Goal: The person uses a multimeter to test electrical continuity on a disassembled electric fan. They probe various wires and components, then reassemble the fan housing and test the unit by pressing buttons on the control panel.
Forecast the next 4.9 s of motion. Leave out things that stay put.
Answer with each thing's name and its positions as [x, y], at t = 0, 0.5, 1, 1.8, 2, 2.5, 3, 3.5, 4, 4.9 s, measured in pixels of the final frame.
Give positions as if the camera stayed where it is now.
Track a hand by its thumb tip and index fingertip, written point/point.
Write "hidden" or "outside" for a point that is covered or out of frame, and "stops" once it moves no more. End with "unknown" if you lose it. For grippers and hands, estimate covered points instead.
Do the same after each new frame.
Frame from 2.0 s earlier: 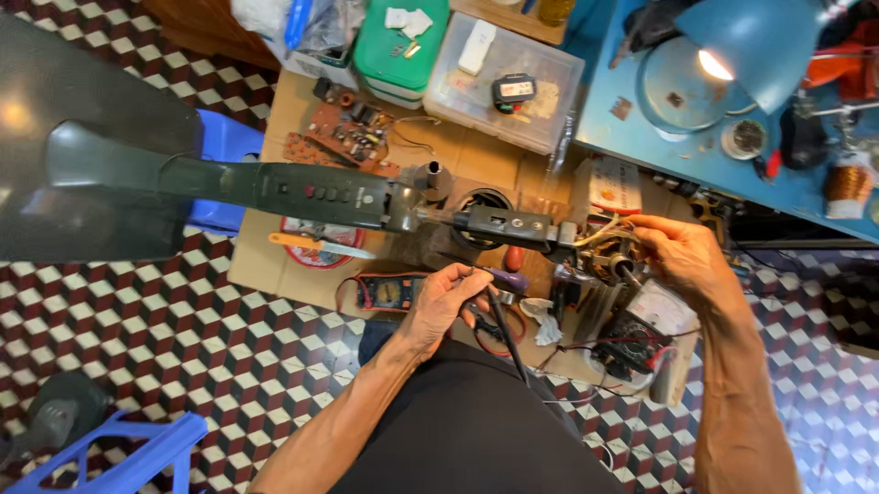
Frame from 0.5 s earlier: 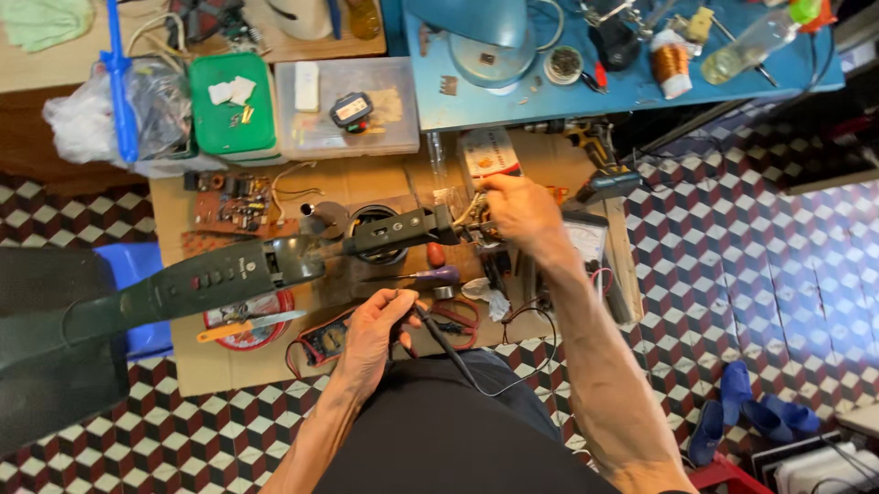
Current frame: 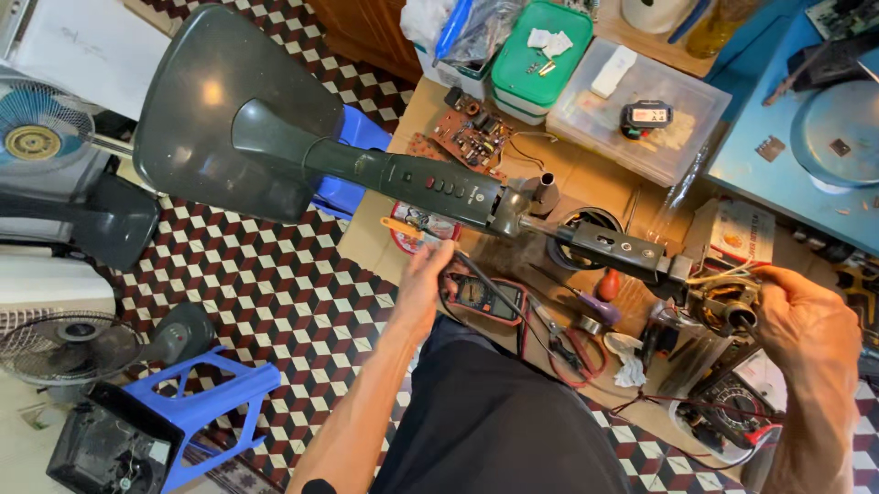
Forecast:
black multimeter probe: [478, 274] [413, 246] [408, 241] [400, 229] [395, 229] [397, 225] [412, 223] [411, 225] [402, 229] [400, 223]
red multimeter probe: [742, 269] [738, 295] [733, 291] hidden hidden hidden [748, 218] [754, 215] hidden hidden
left hand: [448, 246]/[455, 249] [389, 218]/[392, 215] [395, 214]/[392, 194] [389, 197]/[381, 200] [385, 197]/[376, 201] [384, 191]/[375, 195] [394, 195]/[387, 193] [392, 197]/[386, 195] [390, 196]/[381, 196] [381, 200]/[374, 195]
right hand: [773, 286]/[760, 279] [773, 311]/[758, 305] [761, 309]/[753, 300] [734, 217]/[734, 219] [732, 216]/[732, 218] [731, 214]/[731, 216] [761, 224]/[742, 213] [769, 220]/[754, 204] [743, 219]/[737, 215] [752, 216]/[737, 208]

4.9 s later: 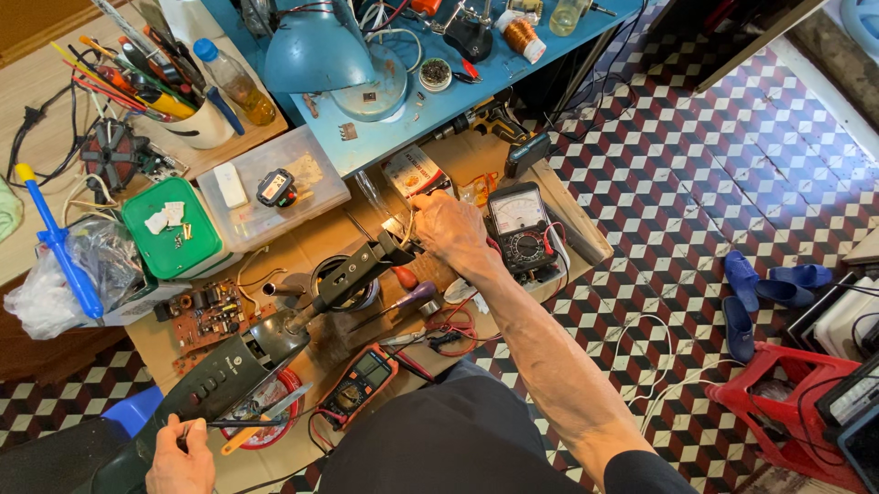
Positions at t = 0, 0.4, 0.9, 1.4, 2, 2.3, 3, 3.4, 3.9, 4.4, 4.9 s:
black multimeter probe: [240, 424] [242, 416] [237, 424] [240, 420] [222, 423] [231, 422] [362, 398] [430, 383] [414, 387] [474, 390] [492, 327]
red multimeter probe: hidden [425, 206] hidden hidden [416, 218] [417, 217] [411, 206] [453, 330] [506, 383] [489, 381] [516, 323]
left hand: [202, 425]/[193, 428] [198, 415]/[195, 419] [198, 423]/[189, 426] [201, 415]/[192, 420] [175, 426]/[176, 430] [183, 422]/[183, 425] [323, 381]/[332, 376] [400, 351]/[408, 356] [394, 349]/[408, 347] [430, 393]/[438, 382] outside
right hand: [423, 214]/[415, 214] [428, 204]/[418, 202] [417, 221]/[418, 219] [419, 222]/[417, 218] [424, 217]/[413, 215] [426, 215]/[417, 213] [420, 207]/[408, 197] [446, 325]/[445, 299] [486, 392]/[480, 401] [477, 395]/[473, 403] [498, 284]/[503, 283]

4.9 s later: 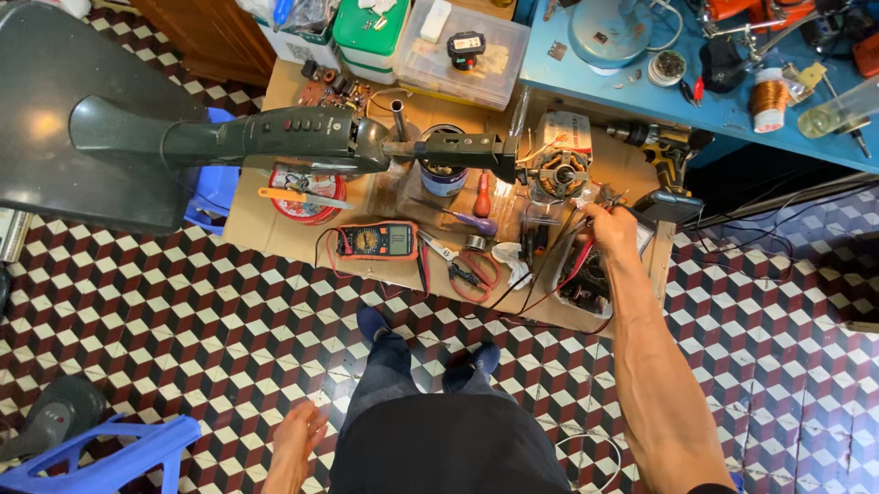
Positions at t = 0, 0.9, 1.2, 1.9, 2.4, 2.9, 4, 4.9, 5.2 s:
dark green pedestal fan stand: [266, 130] [266, 130] [266, 130] [242, 206] [229, 199] [247, 188] [289, 162] [288, 152] [281, 148]
red multimeter probe: [582, 252] [538, 198] stops
red-handled screwdriver: [482, 196] [482, 196] [496, 235] [495, 301] [340, 326] [277, 304] [381, 190] [400, 163] [392, 161]
left hand: [310, 400]/[313, 399] [243, 452]/[241, 451] [231, 373]/[231, 365] [263, 236]/[259, 182] [257, 231]/[250, 180] [257, 221]/[255, 161] [354, 192]/[349, 134] [352, 181]/[348, 122] [347, 178]/[347, 122]
right hand: [589, 206]/[592, 211] [472, 260]/[482, 251] [489, 236]/[507, 228] [508, 318]/[501, 314] [350, 344]/[357, 348] [282, 316]/[300, 314] [380, 185]/[385, 195] [386, 146]/[397, 164] [384, 143]/[391, 161]

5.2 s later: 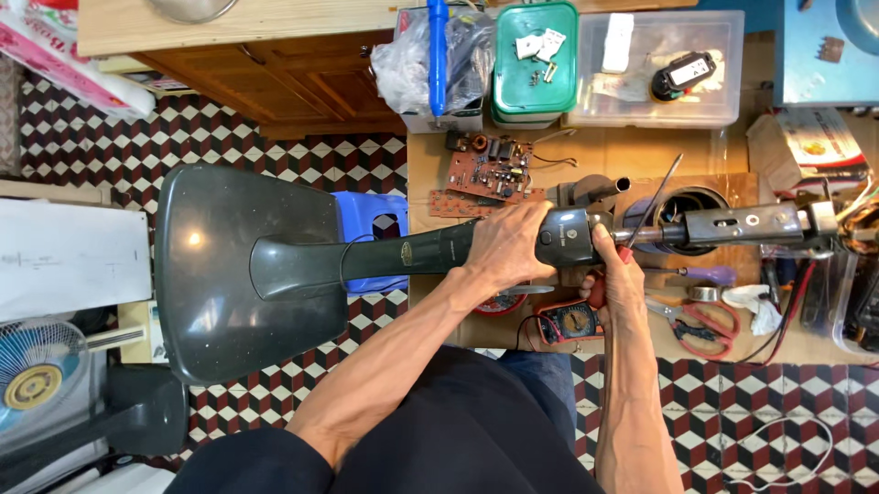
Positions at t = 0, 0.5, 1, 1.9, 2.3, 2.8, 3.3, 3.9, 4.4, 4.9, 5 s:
dark green pedestal fan stand: [474, 244] [473, 253] [469, 254] [476, 259] [479, 261] [458, 263] [442, 283] [454, 270] [454, 261] [459, 261] [462, 261]
red-handled screwdriver: [624, 254] [633, 252] [626, 253] [616, 263] [615, 257] [667, 343] [612, 294] hidden hidden hidden hidden
left hand: [550, 271]/[548, 206] [550, 275]/[548, 211] [545, 271]/[541, 210] [549, 281]/[536, 210] [546, 280]/[540, 216] [532, 277]/[522, 216] [415, 320]/[381, 264] [420, 314]/[387, 265] [423, 308]/[394, 255] [414, 309]/[393, 263] [406, 306]/[390, 265]
right hand: [600, 229]/[594, 244] [604, 228]/[603, 243] [594, 230]/[592, 246] [596, 237]/[593, 247] [588, 225]/[582, 240] [660, 339]/[643, 355] [485, 326]/[486, 274] [459, 308]/[430, 256] [453, 305]/[427, 251] [468, 297]/[436, 246] [477, 297]/[446, 245]

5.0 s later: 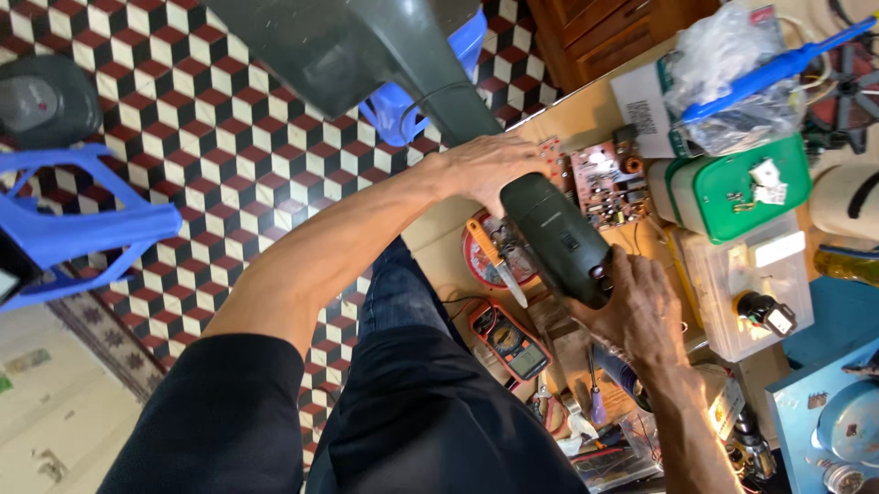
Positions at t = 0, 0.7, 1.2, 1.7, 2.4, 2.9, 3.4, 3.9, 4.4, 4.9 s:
dark green pedestal fan stand: [562, 242] [566, 237] [563, 231] [566, 232] [562, 229] [570, 231] [570, 226] [563, 227] [553, 239] [549, 238]
left hand: [499, 211]/[550, 179] [496, 214]/[491, 200] [543, 193]/[497, 197] [547, 165]/[474, 177] [544, 157]/[533, 163] [549, 159]/[540, 155] [551, 144]/[469, 146] [542, 147]/[474, 147] [535, 153]/[489, 154] [528, 163]/[488, 160]
right hand: [571, 304]/[616, 249] [570, 302]/[611, 251] [560, 296]/[616, 234] [553, 290]/[613, 248] [564, 294]/[618, 234] [573, 298]/[624, 237] [560, 287]/[622, 242] [555, 280]/[614, 227] [546, 289]/[604, 239] [562, 270]/[597, 249]

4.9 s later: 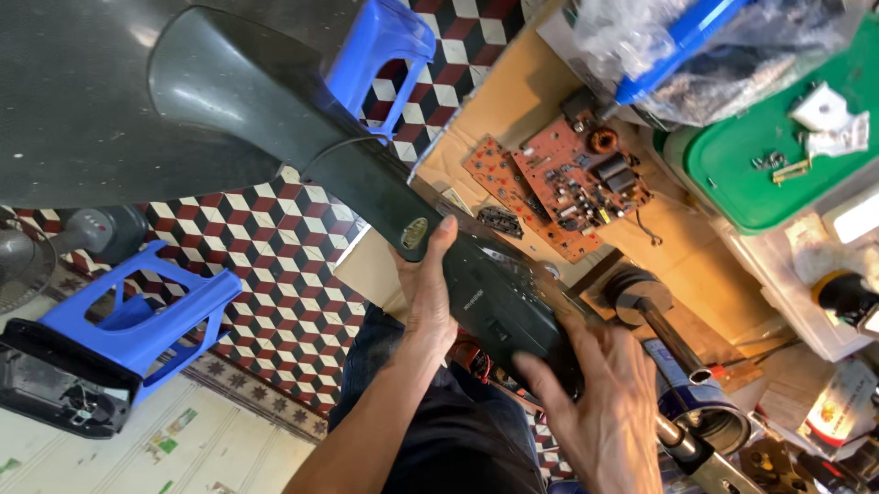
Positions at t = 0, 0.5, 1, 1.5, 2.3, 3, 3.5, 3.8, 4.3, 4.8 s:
dark green pedestal fan stand: [503, 318] [494, 311] [495, 317] [498, 307] [508, 291] [509, 292] [538, 268] [533, 267] [530, 303] [577, 293]
left hand: [449, 230]/[419, 216] [450, 230]/[426, 212] [449, 228]/[422, 213] [455, 220]/[415, 204] [457, 209]/[392, 196] [452, 213]/[389, 192] [467, 260]/[433, 217] [480, 280]/[500, 210] [513, 340]/[571, 279] [625, 389]/[705, 346]
right hand: [521, 368]/[571, 317] [530, 331]/[541, 303] [527, 340]/[545, 307] [492, 373]/[539, 273] [499, 353]/[550, 272] [509, 355]/[558, 265] [628, 293]/[640, 279] [639, 302]/[647, 290] [722, 432]/[699, 403] [685, 372]/[652, 350]

